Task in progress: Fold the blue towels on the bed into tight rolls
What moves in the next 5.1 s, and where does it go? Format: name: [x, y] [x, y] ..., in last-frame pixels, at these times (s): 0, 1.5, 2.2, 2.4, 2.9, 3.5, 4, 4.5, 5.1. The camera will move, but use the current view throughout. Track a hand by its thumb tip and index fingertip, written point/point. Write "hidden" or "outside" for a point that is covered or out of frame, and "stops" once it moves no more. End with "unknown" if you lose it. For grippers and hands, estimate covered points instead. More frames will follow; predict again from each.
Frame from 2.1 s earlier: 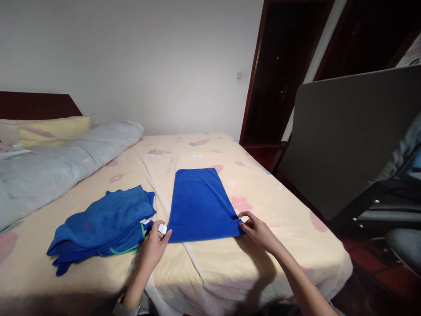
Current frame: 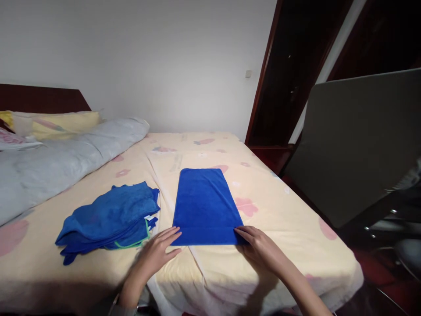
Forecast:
royal blue towel with white tag: [205, 206] [205, 198] [207, 207] stops
right hand: [248, 244]/[233, 231] [239, 211]/[235, 213] [247, 226]/[244, 221] [243, 222]/[239, 214] [221, 238]/[214, 222] [238, 237]/[231, 222] [219, 235]/[212, 222] [237, 237]/[227, 224] [213, 238]/[206, 227]

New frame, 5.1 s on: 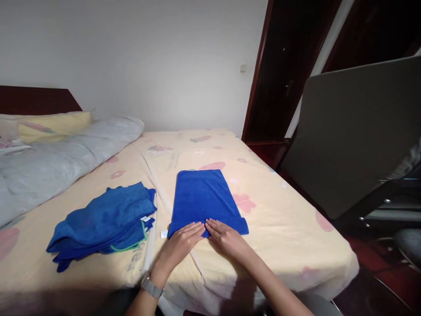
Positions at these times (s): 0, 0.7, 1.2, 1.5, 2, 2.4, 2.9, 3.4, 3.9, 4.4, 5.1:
left hand: [201, 238]/[209, 229] [180, 240]/[192, 235] [176, 234]/[180, 227] [167, 237]/[177, 229] [173, 214]/[170, 209] [176, 211]/[172, 214] [174, 212]/[171, 214] [174, 227]/[169, 228] [173, 227]/[176, 220] [197, 236]/[204, 223] [179, 236]/[189, 231]
right hand: [211, 236]/[203, 225] [243, 233]/[232, 223] [240, 235]/[231, 222] [247, 232]/[234, 222] [242, 207]/[238, 203] [238, 207]/[235, 208] [240, 207]/[241, 216] [245, 222]/[250, 235] [245, 215]/[240, 212] [208, 232]/[199, 221] [246, 231]/[233, 221]

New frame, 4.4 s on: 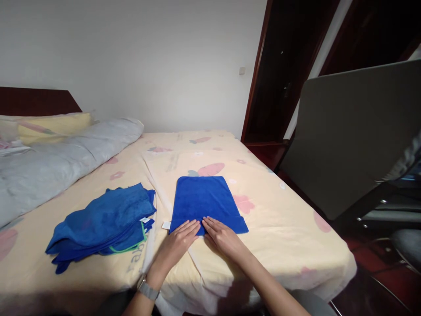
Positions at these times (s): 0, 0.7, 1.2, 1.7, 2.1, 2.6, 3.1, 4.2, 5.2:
royal blue towel with white tag: [205, 205] [205, 205] [205, 205] [205, 204] [204, 198] [203, 196] [203, 196] [206, 211] [207, 210]
left hand: [197, 238]/[203, 225] [178, 238]/[189, 232] [176, 237]/[183, 226] [171, 230]/[179, 221] [175, 210]/[172, 206] [180, 209]/[176, 213] [177, 206]/[173, 209] [174, 226]/[172, 222] [189, 238]/[198, 228]
right hand: [208, 233]/[199, 222] [245, 232]/[232, 222] [239, 233]/[230, 217] [245, 226]/[234, 215] [239, 207]/[236, 204] [236, 204]/[235, 208] [236, 202]/[238, 206] [246, 223]/[246, 223] [221, 235]/[212, 223]

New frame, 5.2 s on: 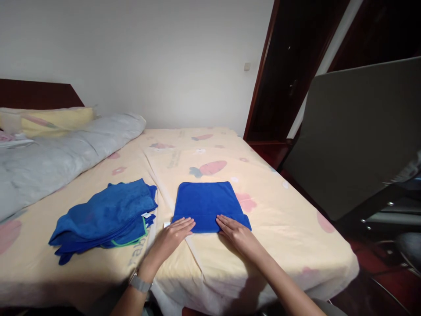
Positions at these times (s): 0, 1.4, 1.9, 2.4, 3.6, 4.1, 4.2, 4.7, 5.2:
royal blue towel with white tag: [209, 206] [209, 206] [209, 206] [207, 207] [206, 197] [208, 212] stops
left hand: [190, 234]/[198, 224] [194, 233]/[202, 218] [186, 235]/[191, 219] [173, 230]/[184, 219] [179, 202]/[175, 206] [175, 218]/[166, 216] [175, 221]/[167, 218] [192, 231]/[198, 221] [191, 233]/[199, 219]
right hand: [221, 231]/[213, 220] [230, 229]/[224, 215] [237, 233]/[231, 215] [251, 231]/[233, 216] [239, 200]/[237, 200] [247, 216]/[245, 213] [248, 219]/[247, 215] [222, 227]/[216, 214] [223, 230]/[216, 217]

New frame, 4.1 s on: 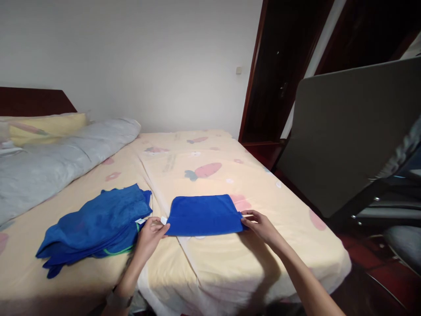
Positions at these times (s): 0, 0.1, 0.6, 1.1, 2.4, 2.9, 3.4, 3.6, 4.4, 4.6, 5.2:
royal blue towel with white tag: [204, 216] [204, 217] [204, 216] [204, 216] [203, 215] [203, 206] [202, 206] [203, 211] [207, 227] [207, 227] [205, 222]
left hand: [170, 223]/[161, 221] [170, 226]/[162, 224] [188, 236]/[193, 225] [187, 237]/[195, 223] [167, 233]/[178, 224] [173, 210]/[172, 206] [174, 206]/[172, 205] [173, 213]/[169, 210] [195, 243]/[202, 225] [186, 243]/[193, 227] [172, 228]/[179, 218]
right hand: [242, 218]/[241, 215] [243, 221]/[242, 217] [218, 230]/[212, 217] [219, 233]/[211, 220] [244, 231]/[230, 215] [237, 205]/[233, 201] [235, 201]/[233, 201] [238, 204]/[237, 202] [212, 241]/[203, 226] [226, 237]/[216, 222] [242, 224]/[231, 211]

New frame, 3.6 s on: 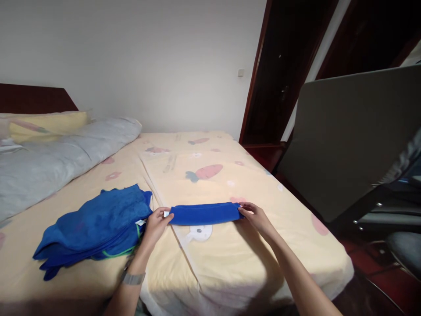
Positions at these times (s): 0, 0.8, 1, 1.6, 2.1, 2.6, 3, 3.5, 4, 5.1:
royal blue towel with white tag: [205, 213] [209, 230] [209, 230] [207, 225] [205, 212] [204, 211] [210, 229] [209, 236] [222, 201] [272, 193]
left hand: [174, 215]/[169, 212] [196, 246]/[203, 228] [187, 246]/[194, 229] [173, 230]/[180, 220] [176, 221]/[182, 208] [174, 220]/[183, 210] [171, 232]/[175, 224] [174, 232]/[176, 228] [174, 220]/[177, 212] [131, 224]/[132, 219]
right hand: [240, 206]/[238, 205] [213, 244]/[204, 229] [227, 240]/[218, 225] [244, 228]/[233, 214] [233, 218]/[227, 204] [237, 212]/[227, 202] [248, 226]/[241, 217] [242, 227]/[237, 221] [257, 195]/[255, 189] [288, 203]/[293, 202]

